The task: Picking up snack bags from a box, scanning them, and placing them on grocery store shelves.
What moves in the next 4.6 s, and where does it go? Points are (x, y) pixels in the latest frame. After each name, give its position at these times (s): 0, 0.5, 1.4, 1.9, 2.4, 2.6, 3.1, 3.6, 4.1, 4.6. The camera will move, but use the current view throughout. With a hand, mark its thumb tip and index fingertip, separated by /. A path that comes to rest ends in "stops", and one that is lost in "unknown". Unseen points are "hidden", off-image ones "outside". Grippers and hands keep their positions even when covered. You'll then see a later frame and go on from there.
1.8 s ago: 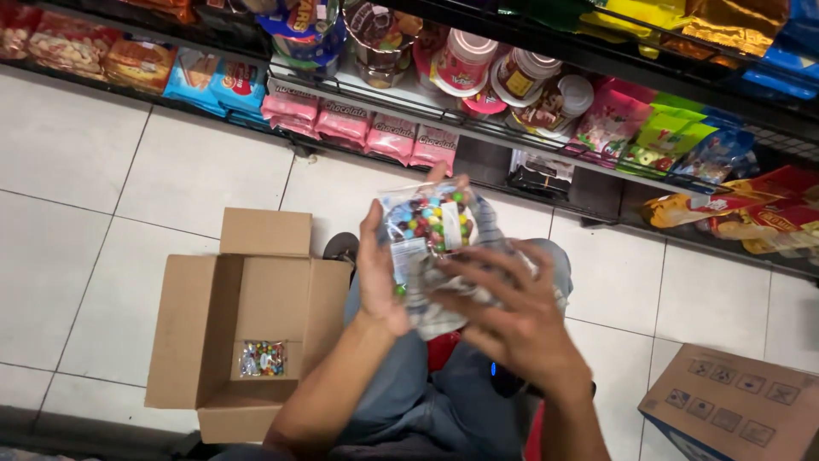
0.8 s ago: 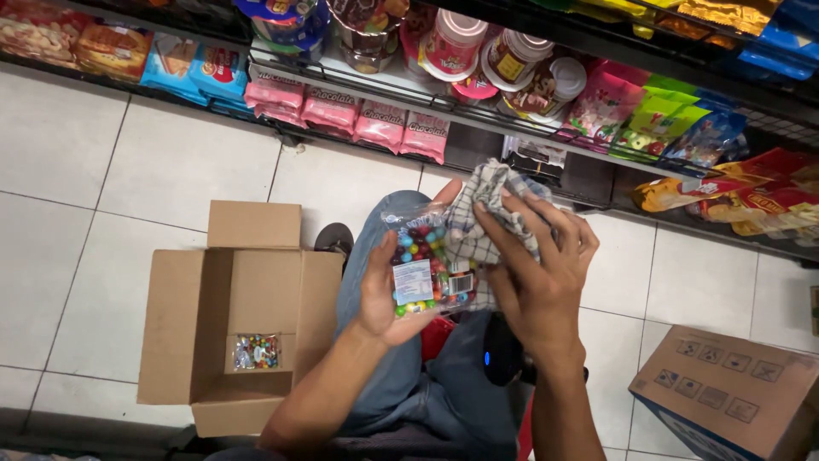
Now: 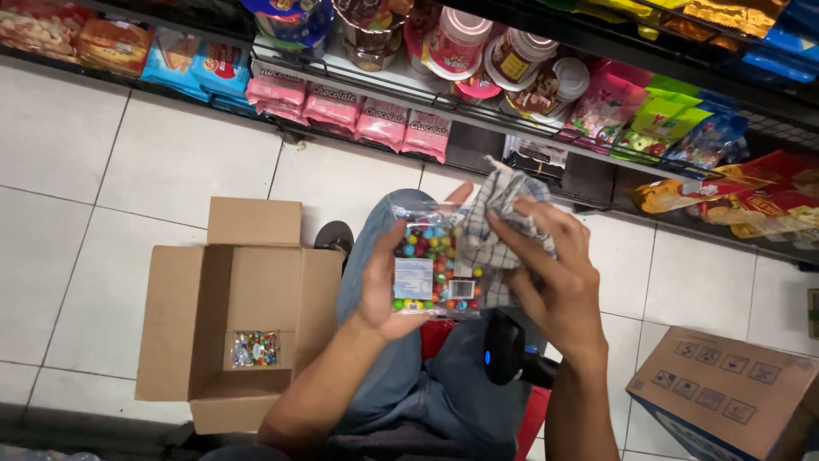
clear bag of colorful candies: (435, 260) (460, 261) (447, 226) (440, 205) (449, 204) (440, 256) (434, 215) (423, 211) (445, 180) (460, 196)
checkered cloth: (503, 224) (517, 242) (465, 214) (462, 238) (451, 250) (474, 204) (563, 241) (526, 267) (546, 272) (546, 272)
black barcode scanner: (511, 350) (511, 350) (511, 350) (511, 350) (511, 350) (511, 350) (511, 350) (511, 350) (511, 345) (522, 303)
left hand: (395, 218)/(465, 191) (441, 226)/(460, 190) (421, 218)/(463, 197) (391, 192)/(443, 168) (391, 212)/(445, 191) (409, 226)/(457, 197) (370, 190)/(432, 160) (383, 202)/(438, 179) (417, 189)/(423, 183) (441, 204)/(434, 189)
right hand: (516, 278)/(492, 225) (522, 288)/(509, 227) (479, 271)/(457, 224) (476, 285)/(442, 257) (456, 288)/(424, 252) (485, 254)/(460, 200) (604, 265)/(598, 222) (533, 307)/(522, 267) (513, 389)/(527, 336) (509, 335)/(523, 295)

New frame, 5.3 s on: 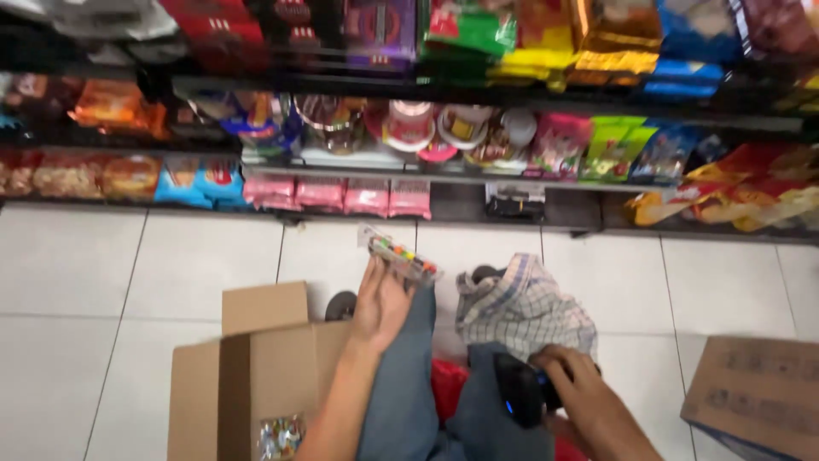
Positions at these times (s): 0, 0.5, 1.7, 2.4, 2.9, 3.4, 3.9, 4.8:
clear bag of colorful candies: (401, 256) (419, 265) hidden hidden hidden hidden hidden hidden
clear bag of colorful candies: (282, 437) hidden hidden hidden hidden hidden hidden (269, 408)
checkered cloth: (525, 307) (525, 307) (525, 307) (525, 307) (525, 307) (525, 307) (525, 307) (508, 246)
black barcode scanner: (522, 388) hidden hidden hidden hidden hidden (511, 347) (511, 347)
left hand: (380, 259)/(391, 243) (399, 259)/(463, 206) unknown
right hand: (550, 417)/(535, 360) (552, 348)/(548, 312) unknown

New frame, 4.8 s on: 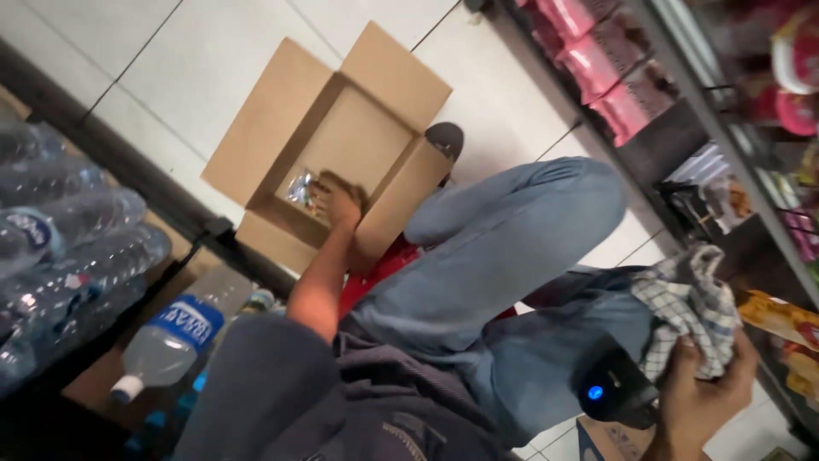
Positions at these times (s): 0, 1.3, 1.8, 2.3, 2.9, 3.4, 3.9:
clear bag of colorful candies: (305, 192) (487, 144) (536, 199) (547, 249) (590, 219) (634, 187) (604, 213)
checkered cloth: (687, 311) (717, 435) (645, 262) (668, 259) (625, 249) (620, 264) (627, 247)
left hand: (355, 187)/(318, 177) (489, 153)/(495, 129) (517, 234)/(533, 220) (547, 205)/(589, 207) (541, 210)/(574, 206) (587, 144)/(655, 141) (596, 195)/(624, 154)
right hand: (687, 342)/(718, 336) outside/(689, 455) (578, 284)/(651, 244) (598, 279)/(663, 237) (572, 268)/(621, 232) (581, 287)/(609, 248) (617, 247)/(662, 215)

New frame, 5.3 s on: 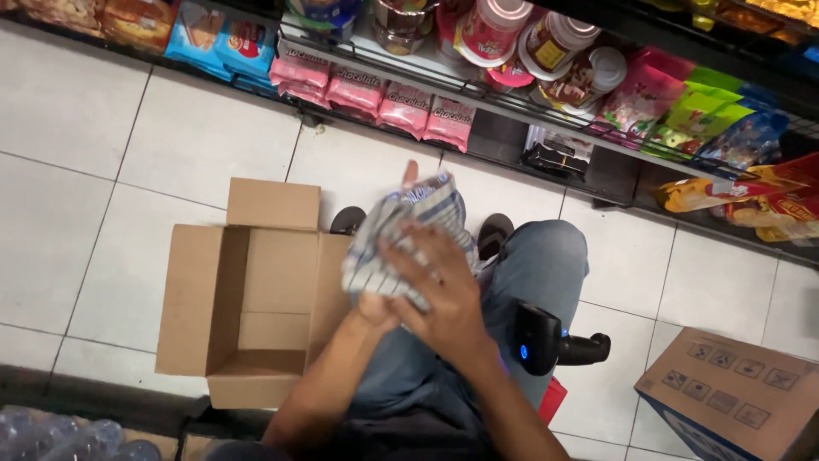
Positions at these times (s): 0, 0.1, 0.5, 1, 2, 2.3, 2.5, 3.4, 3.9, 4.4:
clear bag of colorful candies: (422, 195) (401, 203) (393, 205) (382, 209) (444, 204) (467, 190) (472, 190) (449, 185) (548, 251) hidden
checkered cloth: (403, 243) (400, 260) (402, 247) (436, 275) (577, 273) stops
black barcode scanner: (546, 339) (546, 339) (546, 339) (546, 339) (546, 339) (539, 347) (546, 331) (529, 326) hidden hidden
left hand: (385, 233)/(417, 202) (360, 206)/(401, 168) (377, 242)/(412, 218) (350, 197)/(394, 153) (437, 204)/(437, 175) (462, 207)/(434, 172) (464, 208)/(435, 169) (432, 188)/(446, 164) (506, 177)/(588, 225) unknown
right hand: (394, 283)/(401, 239) (394, 313)/(384, 269) (396, 274)/(388, 220) (453, 289)/(456, 240) (586, 351)/(603, 304) (539, 390)/(558, 340) (526, 361)/(544, 332) (543, 359)/(554, 305) (613, 276)/(682, 198) unknown

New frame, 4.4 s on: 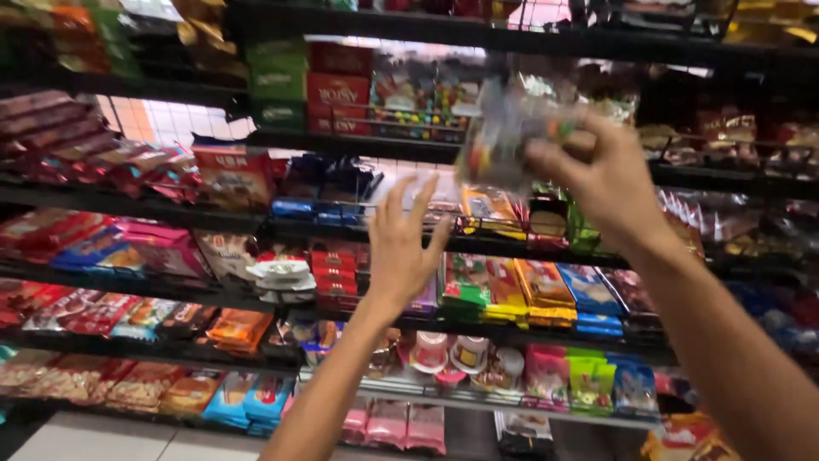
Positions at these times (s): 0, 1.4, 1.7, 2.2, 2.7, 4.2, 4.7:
clear bag of colorful candies: (514, 134) (410, 68) (411, 77) (402, 86) hidden hidden hidden
left hand: (449, 220)/(436, 178) (407, 145)/(392, 95) (419, 126)/(408, 75) (425, 141)/(419, 93) (431, 177)/(420, 127) outside outside
right hand: (530, 154)/(537, 141) (415, 82)/(443, 75) (418, 89)/(446, 84) (445, 131)/(449, 98) unknown

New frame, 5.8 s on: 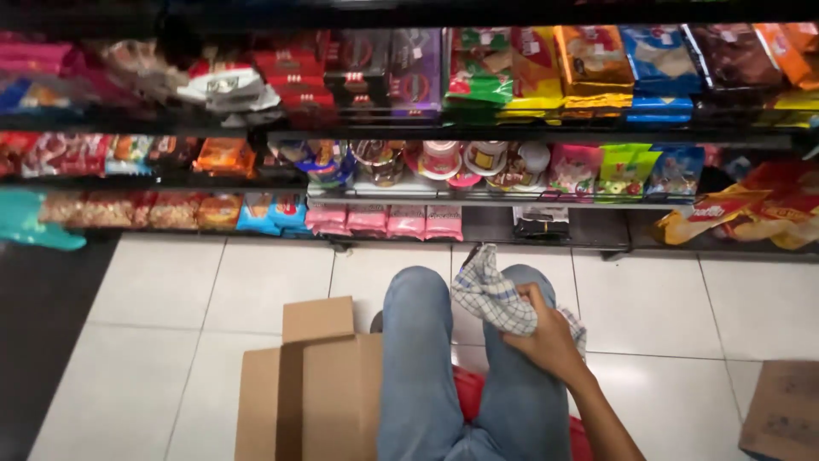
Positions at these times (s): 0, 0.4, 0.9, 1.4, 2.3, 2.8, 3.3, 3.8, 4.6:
checkered cloth: (499, 297) (478, 289) (486, 302) (476, 283) (582, 248) (662, 238) (662, 247) (619, 316) (713, 296)
black barcode scanner: (475, 254) (447, 247) (452, 259) (456, 235) (414, 167) (394, 135) (407, 151) (583, 290) (724, 301)
left hand: (320, 368)/(312, 313) (261, 426)/(256, 380) outside/(343, 402) (464, 317)/(457, 290) (365, 148)/(362, 132) (374, 151)/(361, 124) (379, 181)/(365, 149) (528, 312)/(525, 273) (642, 341)/(653, 310)
right hand: (503, 337)/(516, 293) (487, 330)/(498, 287) (498, 340)/(505, 294) (481, 329)/(501, 284) (571, 268)/(579, 250) (637, 257)/(654, 240) (641, 268)/(652, 250) (626, 325)/(620, 306) (685, 317)/(693, 292)

